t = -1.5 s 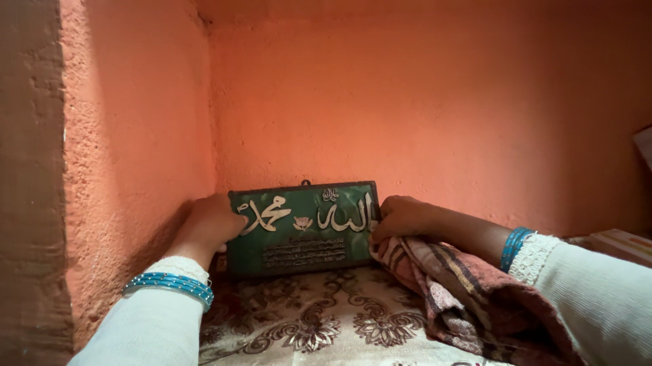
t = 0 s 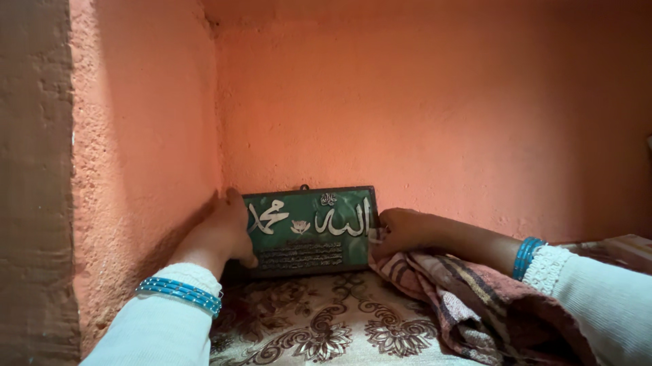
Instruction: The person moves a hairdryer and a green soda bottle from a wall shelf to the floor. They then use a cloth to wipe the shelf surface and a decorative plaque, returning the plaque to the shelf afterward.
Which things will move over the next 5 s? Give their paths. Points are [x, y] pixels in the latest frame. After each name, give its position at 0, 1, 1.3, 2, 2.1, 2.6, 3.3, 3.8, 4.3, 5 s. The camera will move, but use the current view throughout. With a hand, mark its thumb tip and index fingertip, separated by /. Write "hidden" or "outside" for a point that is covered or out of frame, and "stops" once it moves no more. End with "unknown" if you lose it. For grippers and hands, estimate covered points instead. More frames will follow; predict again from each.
pink striped cloth: [479, 303] [518, 321] [534, 346] [502, 317] [510, 311] [511, 313] [551, 360] outside outside outside
left hand: [254, 266]/[227, 187] [312, 229]/[310, 222] [367, 262]/[366, 256] [378, 295]/[379, 288] [379, 295]/[377, 288] [377, 282]/[377, 272] [381, 272]/[374, 272] [365, 258]/[350, 259] [358, 253]/[348, 249] [442, 245]/[411, 264]
right hand: [376, 258]/[383, 240] [403, 251]/[418, 246] [408, 288]/[388, 270] [404, 272]/[401, 267] [418, 266]/[421, 266] [420, 269]/[411, 252] [458, 272]/[463, 260] [460, 285]/[468, 284] [395, 348]/[370, 313] outside

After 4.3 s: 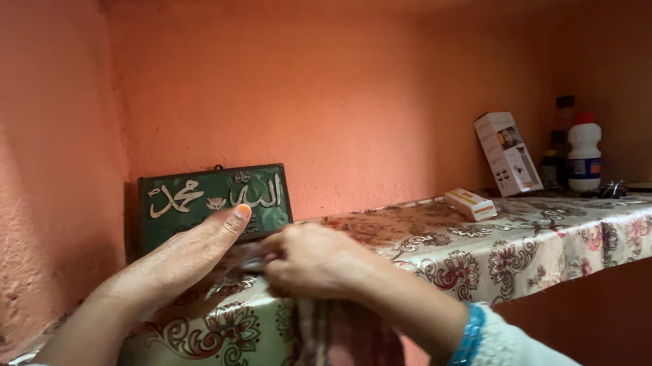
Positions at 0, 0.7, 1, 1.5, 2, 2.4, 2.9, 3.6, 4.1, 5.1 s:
pink striped cloth: [336, 325] [317, 272] [375, 254] [547, 271] [533, 256] [525, 256] [527, 239] [558, 230] [562, 240] [517, 244]
small white and orange box: [470, 204] [470, 204] [470, 204] [470, 204] [470, 204] [459, 198] [445, 191] hidden hidden [442, 133]
left hand: [244, 208]/[243, 211] [311, 196]/[296, 217] [314, 208]/[297, 235] [395, 202]/[367, 211] [424, 192]/[416, 193] [422, 200]/[407, 195] [432, 167]/[413, 185] [445, 149]/[446, 156] [435, 144]/[432, 147] [426, 156]/[418, 147]
right hand: [274, 275]/[260, 257] [336, 310]/[325, 287] [397, 285]/[385, 263] [500, 186]/[486, 165] [473, 198]/[466, 188] [475, 208]/[471, 191] [487, 179]/[477, 159] [499, 180]/[500, 152] [493, 190]/[485, 154] [458, 177]/[439, 153]

